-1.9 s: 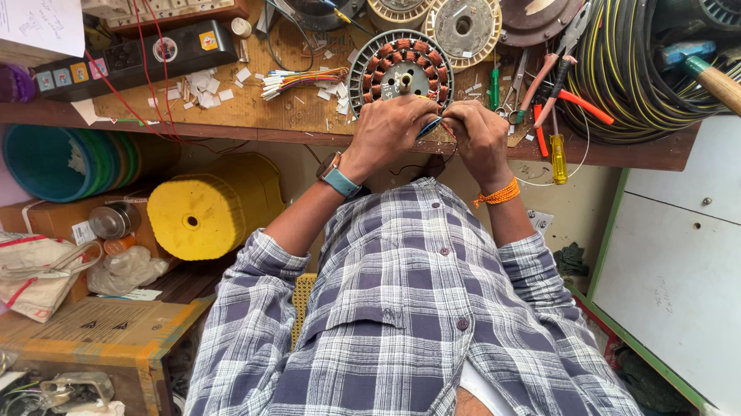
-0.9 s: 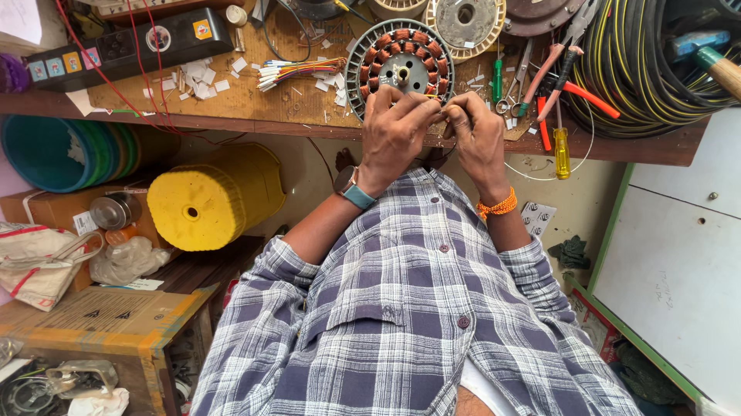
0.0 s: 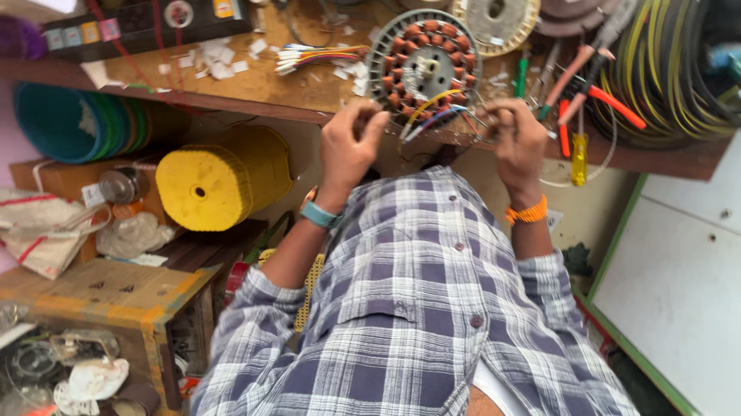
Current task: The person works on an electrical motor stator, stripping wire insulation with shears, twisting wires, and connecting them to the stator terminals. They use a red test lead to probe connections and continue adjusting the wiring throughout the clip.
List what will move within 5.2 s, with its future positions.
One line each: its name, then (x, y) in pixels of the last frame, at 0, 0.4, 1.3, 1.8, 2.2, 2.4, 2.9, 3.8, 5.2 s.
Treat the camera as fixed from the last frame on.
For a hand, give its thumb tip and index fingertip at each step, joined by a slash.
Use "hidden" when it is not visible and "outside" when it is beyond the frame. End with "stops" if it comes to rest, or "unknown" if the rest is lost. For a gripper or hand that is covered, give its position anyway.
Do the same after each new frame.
bunch of coloured lead wires with white sleeves: (433, 113) (428, 111) (426, 104) (400, 101) (406, 99) (417, 96) (412, 111) (408, 104) (402, 85)
left hand: (383, 116)/(377, 112) (402, 161)/(400, 137) (398, 129)/(393, 115) (382, 106)/(385, 96) (372, 95)/(374, 90) (370, 91)/(371, 89) (391, 117)/(389, 113) (356, 101)/(359, 102) (404, 80)/(401, 64)
right hand: (503, 106)/(490, 108) (522, 114)/(505, 115) (465, 74)/(457, 66) (407, 100)/(412, 83) (420, 88)/(420, 78) (450, 72)/(455, 49) (417, 139)/(420, 124) (438, 114)/(444, 104) (420, 78)/(414, 66)

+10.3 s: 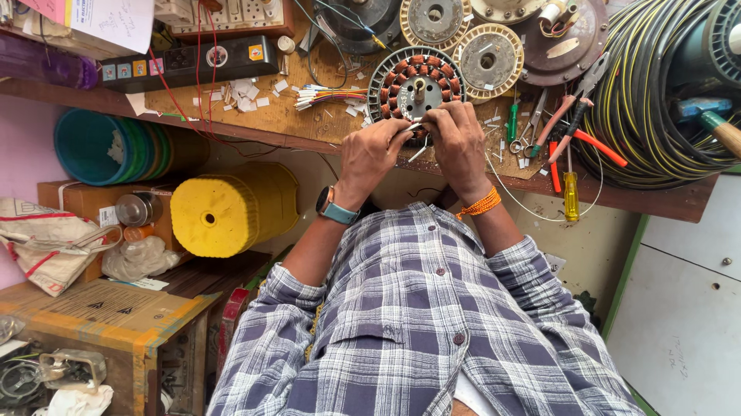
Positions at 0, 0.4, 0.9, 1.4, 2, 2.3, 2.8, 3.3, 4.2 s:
bunch of coloured lead wires with white sleeves: (417, 133) (416, 135) (415, 137) (418, 134) (412, 133) (410, 133) (413, 132) (411, 129) (396, 128)
left hand: (410, 133)/(406, 123) (409, 132)/(408, 124) (407, 125)/(414, 124) (415, 131)/(415, 122) (406, 136)/(404, 124) (397, 137)/(392, 126) (403, 134)/(400, 125) (400, 133)/(395, 113) (406, 140)/(408, 128)
right hand: (426, 122)/(430, 115) (423, 125)/(429, 116) (423, 124)/(428, 118) (421, 130)/(425, 121) (425, 126)/(429, 119) (425, 128)/(429, 121) (426, 131)/(427, 121) (424, 128)/(428, 118) (419, 139)/(421, 132)

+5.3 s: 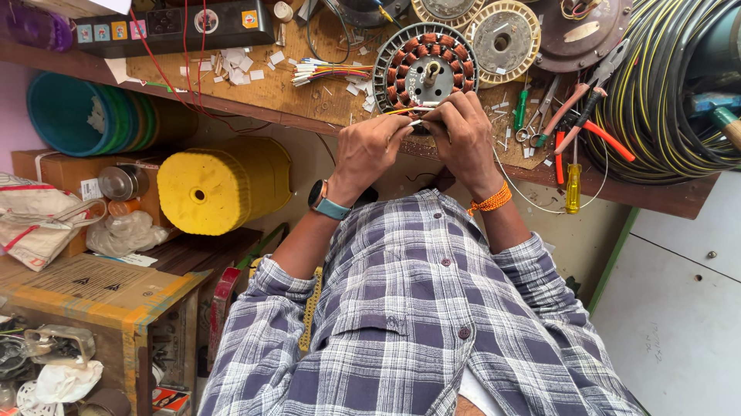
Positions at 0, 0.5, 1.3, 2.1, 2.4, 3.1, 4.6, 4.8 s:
metal scissors: (537, 118) (537, 118) hidden (559, 129) (545, 142) (569, 200) (318, 155) (342, 153)
yellowish insulation sheet: hidden hidden hidden hidden hidden (341, 27) (318, 105) (347, 91)
left hand: (411, 129)/(407, 121) (422, 125)/(421, 116) (367, 138)/(351, 117) (338, 131)/(339, 129) (383, 72)/(380, 70) (396, 35)/(400, 25) (295, 127)/(305, 130) (323, 108)/(327, 106)
right hand: (427, 123)/(431, 117) (480, 139)/(479, 130) (548, 154)/(557, 141) (558, 107)/(554, 104) (544, 146)/(538, 143) (575, 196)/(563, 195) (361, 203)/(355, 171) (358, 202)/(350, 184)

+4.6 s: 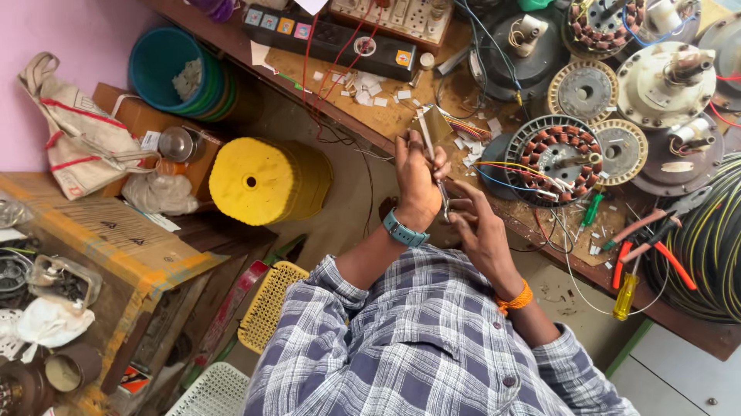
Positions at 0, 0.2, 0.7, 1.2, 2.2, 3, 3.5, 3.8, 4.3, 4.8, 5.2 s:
metal scissors: (433, 162) (449, 169) (427, 154) (418, 116) (431, 109) (452, 153) (461, 163) (465, 169) (566, 216) (587, 172) (587, 172)
yellowish insulation sheet: (434, 124) (456, 122) (437, 121) (433, 86) hidden hidden hidden hidden hidden (454, 86) (454, 86)
small yellowish insulation strip: hidden hidden hidden hidden (415, 77) (453, 104) (459, 112) (465, 111) (426, 130) (504, 195) hidden
left hand: (415, 133)/(420, 139) (435, 128)/(436, 128) (420, 117)/(421, 120) (416, 83)/(416, 85) (415, 73)/(416, 76) (454, 100)/(449, 98) (461, 111)/(456, 110) (469, 113)/(468, 113) (431, 136)/(433, 131) (483, 197)/(494, 189) (492, 168)/(505, 150)
right hand: (451, 217)/(456, 188) (443, 216)/(437, 199) (418, 191)/(412, 176) (406, 157)/(402, 147) (413, 142)/(409, 146) (424, 195)/(424, 179) (435, 210)/(438, 199) (442, 211)/(444, 208) (552, 211)/(572, 220) (541, 212)/(535, 195) (551, 190)/(544, 176)

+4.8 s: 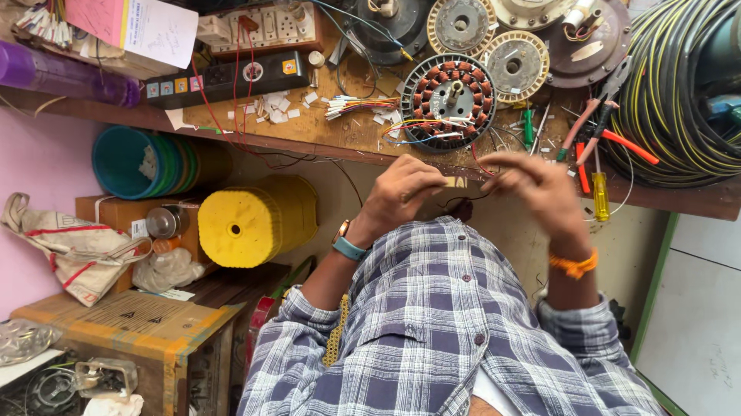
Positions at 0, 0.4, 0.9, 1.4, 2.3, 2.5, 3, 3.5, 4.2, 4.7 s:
bunch of coloured lead wires with white sleeves: (426, 129) (426, 129) (427, 137) (438, 125) (435, 131) (433, 130) (442, 129) (442, 134) (446, 131) (444, 137)
left hand: (437, 190)/(441, 180) (436, 157)/(439, 137) (417, 151)/(409, 122) (425, 127)/(431, 109) (443, 135)/(435, 124) (443, 136)/(435, 125) (437, 131)/(439, 120) (444, 135)/(441, 123) (450, 134)/(446, 117) (448, 137)/(445, 125)
right hand: (504, 178)/(491, 164) (504, 154)/(492, 144) (445, 118)/(452, 54) (444, 116)/(436, 57) (449, 126)/(450, 118) (451, 127)/(450, 118) (462, 123)/(461, 113) (459, 128)/(462, 122) (465, 122)/(461, 113) (455, 129)/(454, 118)

